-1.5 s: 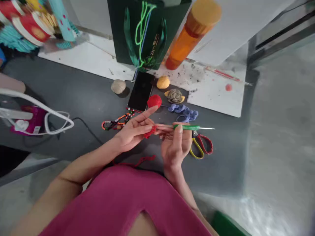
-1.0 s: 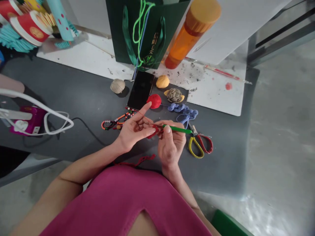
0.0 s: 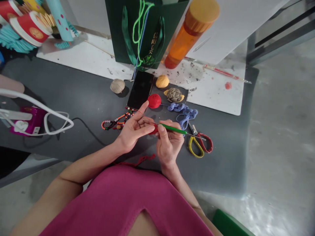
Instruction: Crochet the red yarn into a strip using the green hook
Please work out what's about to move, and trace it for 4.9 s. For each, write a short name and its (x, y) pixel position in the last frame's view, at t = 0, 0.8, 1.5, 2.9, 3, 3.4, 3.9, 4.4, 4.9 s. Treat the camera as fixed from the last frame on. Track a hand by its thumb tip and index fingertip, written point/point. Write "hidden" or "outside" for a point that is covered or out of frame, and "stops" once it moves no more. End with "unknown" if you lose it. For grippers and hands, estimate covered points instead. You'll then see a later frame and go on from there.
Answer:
green crochet hook: (173, 129) (176, 124) (168, 144) (177, 136) (181, 135) (188, 133) (187, 130) (185, 126) (179, 129)
left hand: (155, 128)/(151, 100) (155, 126)/(157, 109) (155, 126)/(154, 104) (155, 127)/(153, 103) (155, 127)/(151, 102) (154, 126)/(151, 99) (154, 125)/(152, 101) (154, 126)/(155, 105) (155, 127)/(151, 102)
right hand: (157, 126)/(158, 124) (166, 123)/(163, 122) (154, 130)/(152, 128) (162, 130)/(162, 129) (165, 130)/(164, 127) (173, 129)/(173, 128) (175, 127)/(171, 127) (175, 124)/(169, 126) (162, 127)/(161, 124)

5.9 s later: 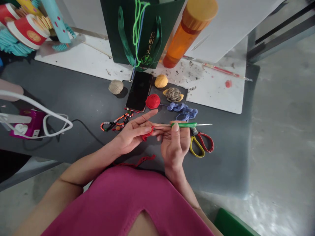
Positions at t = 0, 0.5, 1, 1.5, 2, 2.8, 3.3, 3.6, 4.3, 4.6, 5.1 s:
green crochet hook: (184, 125) (170, 140) (180, 124) (169, 143) (185, 126) (176, 138) (188, 133) (187, 129) (186, 128) (183, 126) (169, 142)
red yarn crochet strip: (148, 133) (153, 131) (154, 130) (152, 130) (151, 130) (154, 131) (150, 131) (149, 131) (149, 131) (149, 132) (151, 133)
left hand: (153, 128)/(157, 113) (157, 132)/(153, 106) (154, 127)/(156, 110) (154, 129)/(152, 105) (153, 126)/(155, 110) (155, 128)/(152, 103) (152, 126)/(150, 101) (151, 126)/(152, 105) (153, 127)/(155, 104) (153, 128)/(156, 107) (155, 129)/(149, 101)
right hand: (174, 124)/(169, 126) (154, 130)/(156, 128) (169, 123)/(167, 124) (155, 131)/(152, 130) (174, 124)/(170, 126) (161, 131)/(161, 130) (174, 130)/(171, 128) (175, 128)/(172, 127) (175, 126)/(171, 127) (173, 125)/(168, 126) (154, 131)/(153, 129)

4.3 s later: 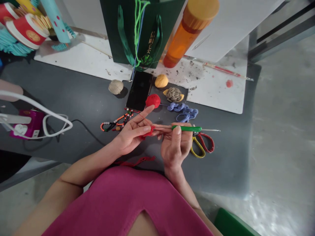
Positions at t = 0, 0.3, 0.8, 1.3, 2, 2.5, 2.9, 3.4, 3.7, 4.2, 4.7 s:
green crochet hook: (187, 128) (183, 126) (169, 143) (186, 128) (174, 133) (187, 133) (178, 140) (178, 130) (170, 141) (178, 136) (176, 135)
red yarn crochet strip: (149, 132) (149, 132) (151, 134) (148, 132) (156, 131) (151, 130) (154, 130) (157, 133) (152, 133) (156, 132) (155, 133)
left hand: (153, 127)/(155, 104) (153, 129)/(156, 108) (155, 130)/(149, 101) (153, 127)/(154, 108) (156, 131)/(154, 108) (153, 126)/(152, 107) (154, 128)/(156, 110) (157, 133)/(159, 112) (155, 129)/(154, 107) (156, 130)/(149, 101) (156, 131)/(157, 109)
right hand: (175, 127)/(172, 128) (173, 126)/(168, 127) (154, 131)/(153, 129) (175, 126)/(170, 126) (161, 128)/(162, 127) (169, 130)/(165, 127) (158, 132)/(158, 128) (166, 127)/(163, 127) (156, 131)/(155, 130) (162, 131)/(159, 128) (161, 131)/(161, 130)

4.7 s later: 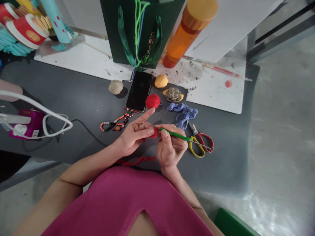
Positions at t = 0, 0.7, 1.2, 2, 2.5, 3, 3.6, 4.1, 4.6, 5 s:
green crochet hook: (176, 134) (185, 125) (169, 144) (178, 122) (170, 140) (172, 128) (169, 127) (170, 127) (173, 126) (182, 123)
left hand: (156, 130)/(157, 108) (153, 128)/(157, 114) (154, 129)/(153, 108) (155, 133)/(161, 118) (155, 130)/(153, 106) (157, 135)/(156, 109) (157, 135)/(154, 107) (157, 134)/(156, 109) (157, 132)/(158, 113) (152, 127)/(155, 111)
right hand: (161, 131)/(161, 129) (177, 123)/(170, 126) (153, 133)/(153, 129) (171, 122)/(164, 124) (153, 130)/(156, 127) (161, 126)/(159, 125) (159, 126)/(157, 125) (160, 126)/(159, 125) (164, 125)/(163, 124) (173, 123)/(168, 125)

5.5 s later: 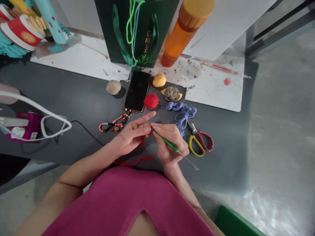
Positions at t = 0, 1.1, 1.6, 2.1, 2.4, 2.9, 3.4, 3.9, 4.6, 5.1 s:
green crochet hook: (170, 144) (173, 136) (184, 126) (170, 140) (174, 139) (181, 124) (173, 129) (167, 127) (172, 126) (166, 130)
red yarn crochet strip: (149, 132) (154, 131) (148, 130) (150, 132) (152, 132) (147, 134) (152, 132) (152, 130) (154, 128) (148, 128)
left hand: (153, 128)/(156, 115) (154, 129)/(154, 106) (150, 126)/(154, 110) (153, 129)/(153, 110) (153, 128)/(155, 113) (151, 132)/(158, 117) (153, 130)/(155, 112) (154, 129)/(153, 110) (155, 131)/(155, 111) (157, 133)/(153, 107)
right hand: (153, 132)/(151, 129) (159, 129)/(158, 128) (176, 123)/(170, 126) (153, 133)/(152, 127) (158, 131)/(157, 129) (173, 123)/(167, 126) (160, 126)/(159, 125) (151, 127)/(154, 125) (160, 123)/(161, 123) (151, 127)/(154, 126)

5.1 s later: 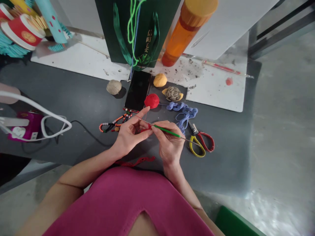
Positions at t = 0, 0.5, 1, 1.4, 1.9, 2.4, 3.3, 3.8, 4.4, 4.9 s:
green crochet hook: (166, 130) (170, 128) (170, 127) (171, 132) (172, 130) (173, 127) (167, 145) (183, 125) (173, 139) (185, 128)
red yarn crochet strip: (148, 129) (153, 129) (152, 129) (151, 129) (155, 129) (156, 129) (148, 132) (149, 132) (152, 132) (148, 131)
left hand: (157, 133)/(153, 108) (154, 128)/(152, 108) (154, 129)/(152, 106) (154, 131)/(149, 104) (154, 134)/(154, 107) (155, 132)/(154, 107) (153, 129)/(155, 111) (151, 128)/(155, 114) (154, 130)/(156, 111) (151, 127)/(155, 110)
right hand: (151, 127)/(155, 127) (153, 126)/(158, 125) (154, 125)/(158, 124) (154, 128)/(154, 126) (157, 126)/(160, 126) (162, 125)/(163, 124) (150, 132)/(149, 131) (170, 125)/(165, 126) (156, 130)/(156, 129) (175, 125)/(171, 127)

